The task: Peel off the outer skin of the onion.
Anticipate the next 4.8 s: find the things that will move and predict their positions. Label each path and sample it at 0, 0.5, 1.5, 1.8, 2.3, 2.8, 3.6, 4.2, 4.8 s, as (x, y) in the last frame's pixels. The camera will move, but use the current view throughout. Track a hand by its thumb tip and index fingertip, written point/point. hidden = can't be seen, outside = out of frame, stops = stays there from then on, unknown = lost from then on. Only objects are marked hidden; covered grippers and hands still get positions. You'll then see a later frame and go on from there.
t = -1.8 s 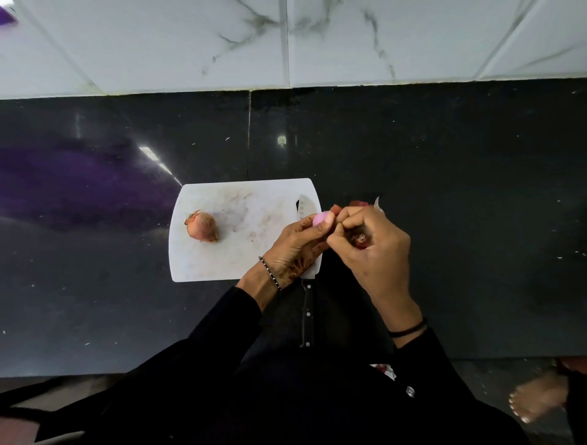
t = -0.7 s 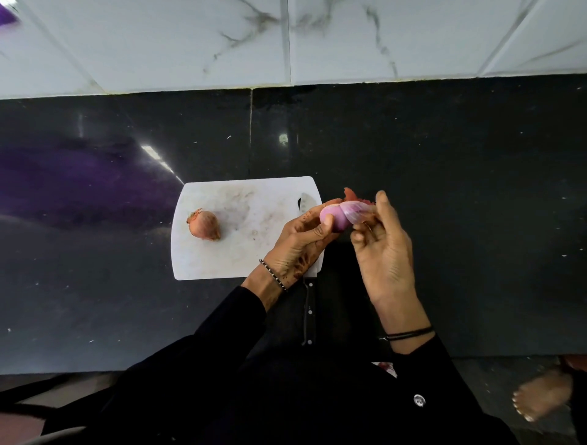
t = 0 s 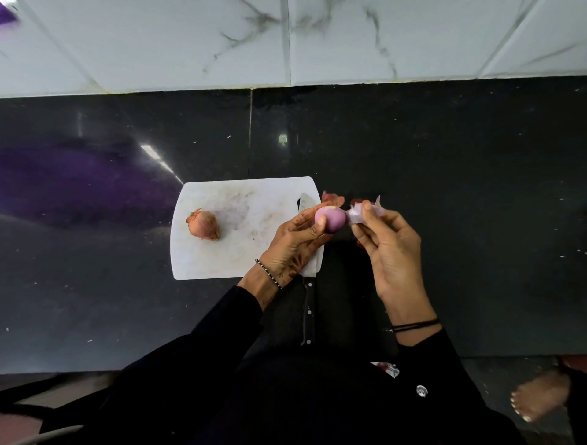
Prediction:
small pink onion: (330, 218) (329, 220) (319, 213) (310, 212) (321, 211) (315, 215) (249, 197) (212, 193) (205, 194)
pale pink onion peel: (359, 214) (357, 215) (369, 230) hidden hidden hidden hidden hidden hidden
left hand: (325, 220)/(331, 208) (333, 223)/(336, 212) (306, 206)/(338, 218) (301, 210)/(335, 225) (306, 200)/(336, 217) (317, 231)/(312, 204) (218, 215)/(219, 198) (216, 230)/(201, 212) (215, 230)/(200, 213)
right hand: (363, 209)/(363, 210) (364, 208)/(363, 209) (383, 205)/(377, 216) (376, 209)/(374, 210) (341, 213)/(337, 220) (323, 214)/(322, 206) (235, 207)/(251, 183) (204, 206)/(212, 184) (198, 207)/(207, 182)

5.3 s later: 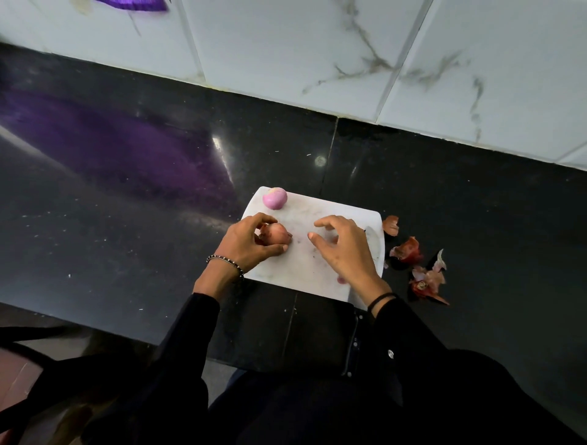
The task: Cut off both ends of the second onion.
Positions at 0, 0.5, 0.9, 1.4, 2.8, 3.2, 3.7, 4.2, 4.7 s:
reddish-brown onion: (275, 236) (306, 250) (308, 250) (307, 250) (320, 251) (331, 253) stops
black-handled kitchen knife: (359, 305) (359, 305) (359, 303) (392, 307) (404, 304) (366, 290) (358, 278) (348, 269) (347, 254)
left hand: (286, 248)/(277, 224) (318, 263)/(304, 239) (321, 263)/(304, 239) (322, 260)/(303, 240) (330, 266)/(318, 239) (341, 270)/(332, 239) (340, 265)/(327, 245) (335, 259)/(322, 254) (330, 255)/(324, 254)
right hand: (311, 232)/(316, 223) (353, 277)/(372, 283) (344, 314)/(370, 304) (380, 318)/(396, 318) (394, 310)/(404, 312) (364, 290)/(360, 306) (358, 279)/(353, 291) (344, 279)/(348, 278) (344, 261)/(347, 263)

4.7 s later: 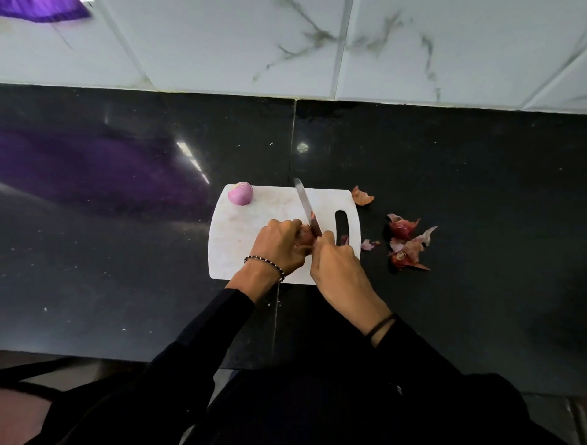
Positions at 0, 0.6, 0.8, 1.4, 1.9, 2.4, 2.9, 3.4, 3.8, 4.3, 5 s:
reddish-brown onion: (304, 236) (306, 233) (304, 233) (306, 232) (306, 231) (306, 233) (303, 232) (301, 236) (299, 236) (289, 237) (287, 234)
black-handled kitchen knife: (319, 238) (324, 246) (318, 230) (323, 244) (323, 256) (321, 252) (325, 259) (326, 260) (327, 260) (327, 259) (329, 251)
left hand: (302, 241)/(295, 241) (308, 239)/(298, 238) (302, 237)/(296, 237) (309, 239)/(295, 239) (309, 237)/(298, 235) (313, 240)/(299, 233) (312, 242)/(297, 232) (309, 253)/(299, 221) (304, 249)/(301, 226) (297, 254)/(294, 220) (293, 251)/(290, 223)
right hand: (315, 245)/(320, 246) (318, 255)/(324, 254) (313, 239)/(318, 240) (318, 252)/(321, 255) (319, 269)/(323, 267) (318, 266)/(320, 266) (326, 272)/(327, 272) (323, 268)/(328, 273) (322, 268)/(327, 270) (323, 264)/(329, 270) (329, 254)/(330, 269)

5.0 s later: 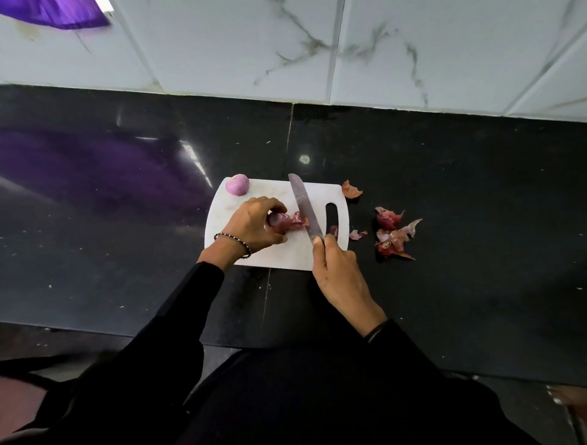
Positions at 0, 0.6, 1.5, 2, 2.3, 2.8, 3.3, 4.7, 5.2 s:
reddish-brown onion: (279, 222) (287, 228) (315, 232) (287, 221) stops
black-handled kitchen knife: (316, 236) (330, 231) (373, 222) (371, 227) (347, 231) (312, 239) (308, 241) (304, 245) (301, 232)
onion tip with attached skin: (299, 220) (311, 221) (358, 227) stops
left hand: (284, 238)/(282, 212) (295, 243)/(296, 213) (321, 248)/(319, 215) (294, 236)/(289, 209) (296, 235)/(287, 209) (293, 231)/(283, 205) (290, 234)/(284, 216) (283, 231)/(285, 212) (288, 229)/(285, 210)
right hand: (316, 238)/(317, 253) (298, 228)/(324, 234) (349, 225)/(371, 221) (353, 224)/(370, 225) (335, 224)/(352, 221) (312, 237)/(314, 235) (304, 245)/(307, 249) (300, 252)/(303, 255) (296, 247)/(298, 239)

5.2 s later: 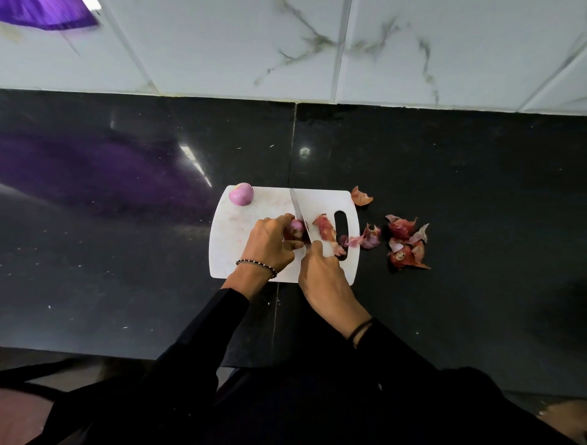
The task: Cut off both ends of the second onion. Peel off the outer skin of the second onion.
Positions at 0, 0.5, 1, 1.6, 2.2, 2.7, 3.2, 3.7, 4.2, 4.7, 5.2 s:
reddish-brown onion: (293, 230) (292, 230) (291, 234) (290, 239) (282, 235) (284, 231) (289, 230) (298, 232) (306, 236) (333, 243) (355, 250)
black-handled kitchen knife: (310, 245) (317, 276) (331, 269) (330, 252) (306, 256) stops
reddish onion skin scrap: (325, 228) (325, 228) (325, 228) (325, 228) (325, 228) (325, 228) (334, 236) (343, 244) (362, 241) (380, 248) hidden
left hand: (296, 241)/(292, 221) (298, 244)/(291, 223) (298, 251)/(285, 222) (302, 256)/(291, 225) (296, 250)/(281, 221) (298, 246)/(284, 217) (303, 245)/(289, 216) (309, 246)/(296, 218) (319, 250)/(306, 220) (343, 261)/(333, 229) (365, 270)/(357, 234)
right hand: (305, 261)/(307, 252) (312, 291)/(316, 287) (327, 268)/(329, 282) (325, 244)/(331, 255) (301, 264)/(311, 253) (297, 258)/(312, 251) (328, 234)/(319, 221) (340, 247)/(336, 227) (360, 237)/(357, 231) (382, 252)/(387, 223) (378, 236)/(380, 233)

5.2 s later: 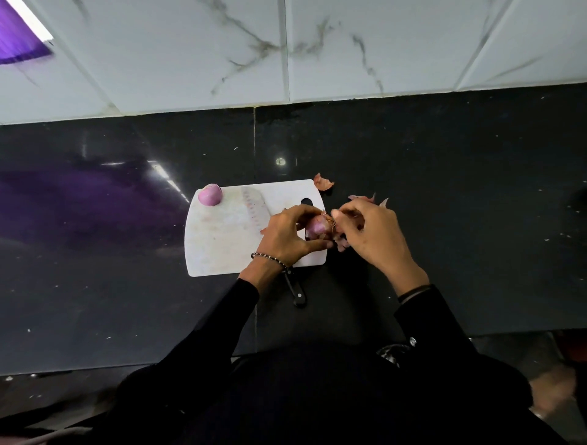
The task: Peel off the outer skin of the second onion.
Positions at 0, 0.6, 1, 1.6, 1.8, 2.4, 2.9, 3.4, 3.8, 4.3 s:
reddish-brown onion: (320, 228) (321, 227) (322, 222) (323, 217) (325, 215) (328, 219) (321, 212) (314, 208) stops
onion root end with peel strip: hidden (340, 216) (344, 209) (364, 209) (368, 210) (354, 212) stops
left hand: (331, 245)/(320, 213) (329, 243)/(323, 212) (332, 235)/(322, 208) (330, 231)/(322, 208) (329, 233)/(322, 207) (333, 235)/(327, 209) (315, 208)/(325, 207) (300, 200)/(319, 202) stops
right hand: (337, 210)/(340, 209) (339, 216)/(334, 213) (346, 211)/(344, 204) (373, 205)/(369, 202) (369, 204)/(376, 196) (346, 206)/(345, 200) (328, 217)/(332, 198) (323, 212)/(327, 199) (323, 210)/(325, 197) (328, 210)/(326, 199)

